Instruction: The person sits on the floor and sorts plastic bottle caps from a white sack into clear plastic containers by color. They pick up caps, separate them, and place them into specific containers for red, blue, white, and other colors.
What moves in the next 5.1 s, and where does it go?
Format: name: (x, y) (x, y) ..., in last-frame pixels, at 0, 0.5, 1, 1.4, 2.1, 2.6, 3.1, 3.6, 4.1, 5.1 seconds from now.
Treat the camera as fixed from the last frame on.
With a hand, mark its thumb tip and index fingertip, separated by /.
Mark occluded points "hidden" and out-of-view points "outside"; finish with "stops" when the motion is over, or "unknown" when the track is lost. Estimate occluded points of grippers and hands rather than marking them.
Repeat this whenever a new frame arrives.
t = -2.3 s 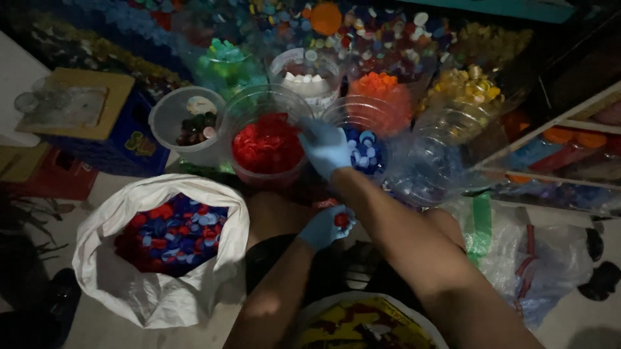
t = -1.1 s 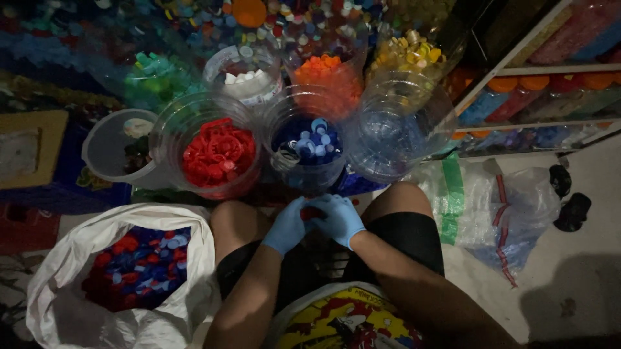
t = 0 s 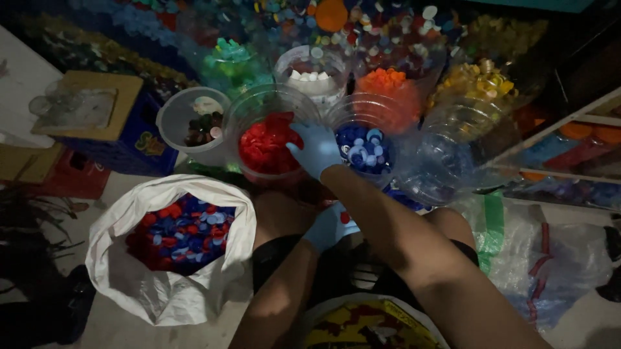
red bottle cap: (344, 217) (346, 216) (353, 220) (359, 221) (366, 214) (345, 168) (313, 146) hidden hidden hidden
left hand: (354, 212)/(351, 213) (348, 197)/(353, 199) (355, 198)/(366, 204) (354, 198)/(365, 208) (358, 196)/(366, 200) (358, 198)/(364, 203) (355, 218)/(364, 206) (356, 227)/(362, 220) (364, 203)/(365, 203) (394, 206)/(389, 209)
right hand: (288, 142)/(292, 127) (342, 193)/(343, 178) (362, 234)/(366, 217) (359, 231)/(360, 215) (366, 223)/(367, 206) (343, 179)/(346, 161) (303, 145)/(305, 129) (309, 155)/(313, 138) (375, 221)/(372, 213) (368, 223)/(366, 215)

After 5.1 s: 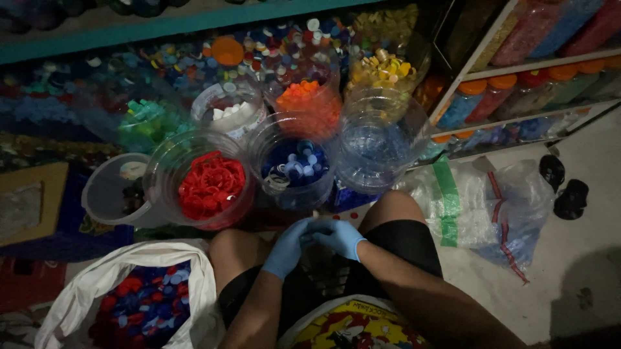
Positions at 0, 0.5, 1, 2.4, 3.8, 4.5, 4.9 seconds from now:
left hand: (318, 217)/(321, 219) (308, 218)/(317, 217) (303, 225)/(315, 220) (309, 233)/(318, 230) (314, 233)/(322, 238) (204, 248)/(202, 242) (145, 290)/(138, 287)
right hand: (310, 238)/(309, 230) (309, 237)/(309, 229) (315, 240)/(308, 232) (324, 249)/(309, 243) (316, 235)/(310, 232) (306, 229)/(307, 218) (305, 234)/(308, 223)

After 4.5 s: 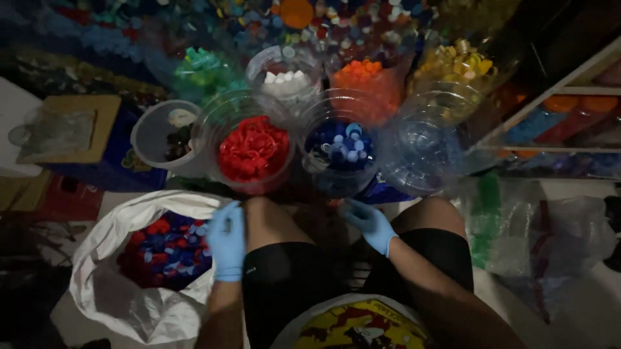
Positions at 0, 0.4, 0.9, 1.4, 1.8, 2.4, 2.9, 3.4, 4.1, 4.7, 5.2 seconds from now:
handful of mixed bottle caps: hidden hidden hidden hidden hidden (203, 240) (198, 232) (331, 219) (339, 220) (332, 218) (333, 217)
left hand: (239, 210)/(238, 203) (177, 236)/(172, 232) (220, 242)/(197, 225) (230, 229)/(224, 219) (222, 235)/(219, 226) (213, 239)/(205, 231) (191, 223)/(185, 220) (326, 208)/(327, 206) (338, 207)/(341, 205) (330, 204)/(333, 203) (331, 204)/(333, 206)
right hand: (340, 213)/(342, 202) (337, 218)/(342, 207) (336, 220)/(339, 210) (332, 220)/(337, 211) (332, 224)/(335, 214) (335, 221)/(337, 214) (333, 224)/(334, 214) (346, 224)/(347, 206) (338, 237)/(338, 225) (341, 229)/(343, 220) (365, 180)/(364, 168)

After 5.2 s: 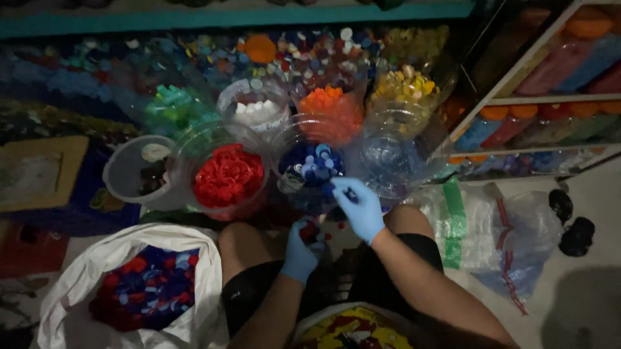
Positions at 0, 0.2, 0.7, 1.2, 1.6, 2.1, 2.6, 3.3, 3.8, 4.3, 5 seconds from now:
handful of mixed bottle caps: (310, 233) (312, 232) (306, 233) (306, 232) (311, 231) (311, 232) (314, 232) (317, 236) (325, 236) (318, 235) (314, 230)
dark blue bottle cap: (330, 188) (336, 156) (323, 150) hidden hidden hidden hidden hidden hidden hidden hidden
white bottle cap: hidden hidden hidden hidden hidden hidden (316, 178) (256, 85) hidden hidden hidden
left hand: (307, 220)/(309, 222) (308, 221)/(311, 220) (305, 219)/(308, 220) (303, 220)/(308, 218) (308, 220)/(313, 220) (309, 220)/(313, 219) (317, 219)/(312, 224) (310, 223)/(320, 222) (321, 227)/(329, 222) (311, 221)/(316, 226) (309, 215)/(315, 216)
right hand: (335, 193)/(333, 183) (326, 155)/(325, 146) (317, 152)/(319, 139) (316, 232)/(312, 220) (313, 253)/(306, 245) (314, 256)/(308, 247) (314, 188)/(312, 170) (262, 86)/(256, 73) (262, 79)/(261, 66) (306, 183)/(301, 170) (315, 245)/(315, 226)

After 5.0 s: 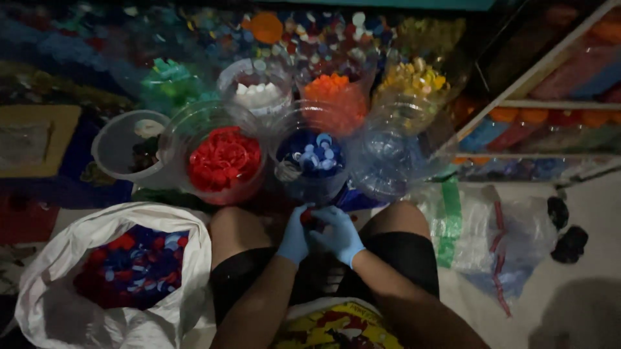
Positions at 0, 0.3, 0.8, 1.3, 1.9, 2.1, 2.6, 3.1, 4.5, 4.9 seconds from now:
handful of mixed bottle caps: (310, 219) (311, 216) (309, 215) (309, 215) (314, 219) (313, 221) (312, 221) (315, 221) (318, 241) (318, 240)
blue bottle cap: hidden hidden hidden (340, 201) (332, 141) (327, 134) (328, 136) hidden hidden hidden
right hand: (311, 233)/(312, 214) (315, 228)/(318, 209) (319, 223)/(321, 210) (327, 207)/(334, 195) (320, 146)/(325, 129) (319, 137)/(323, 121) (321, 141)/(323, 124) (334, 228)/(331, 211) (269, 187)/(266, 167) (224, 152)/(226, 139)

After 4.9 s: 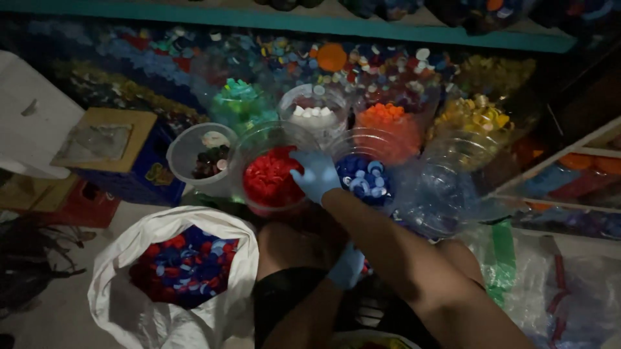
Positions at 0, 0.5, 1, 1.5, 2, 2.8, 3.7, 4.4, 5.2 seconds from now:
handful of mixed bottle caps: (366, 268) (367, 267) (375, 259) (364, 247) (364, 258) (365, 272) (370, 268) (362, 253) (372, 249)
red bottle cap: hidden hidden hidden hidden hidden (333, 211) (299, 166) hidden hidden
left hand: (360, 232)/(361, 232) (364, 238)/(368, 236) (380, 241)/(380, 241) (358, 222)/(370, 229) (362, 229)/(369, 245) (365, 233)/(371, 244) (368, 239)/(372, 244) (366, 236)/(363, 238) (369, 233)/(376, 231)
right hand: (290, 169)/(293, 156) (313, 184)/(316, 167) (393, 259)/(391, 248) (373, 254)/(374, 237) (366, 257)/(367, 245) (332, 219)/(332, 202) (288, 169)/(290, 155) (379, 269)/(381, 257) (372, 260)/(378, 243)

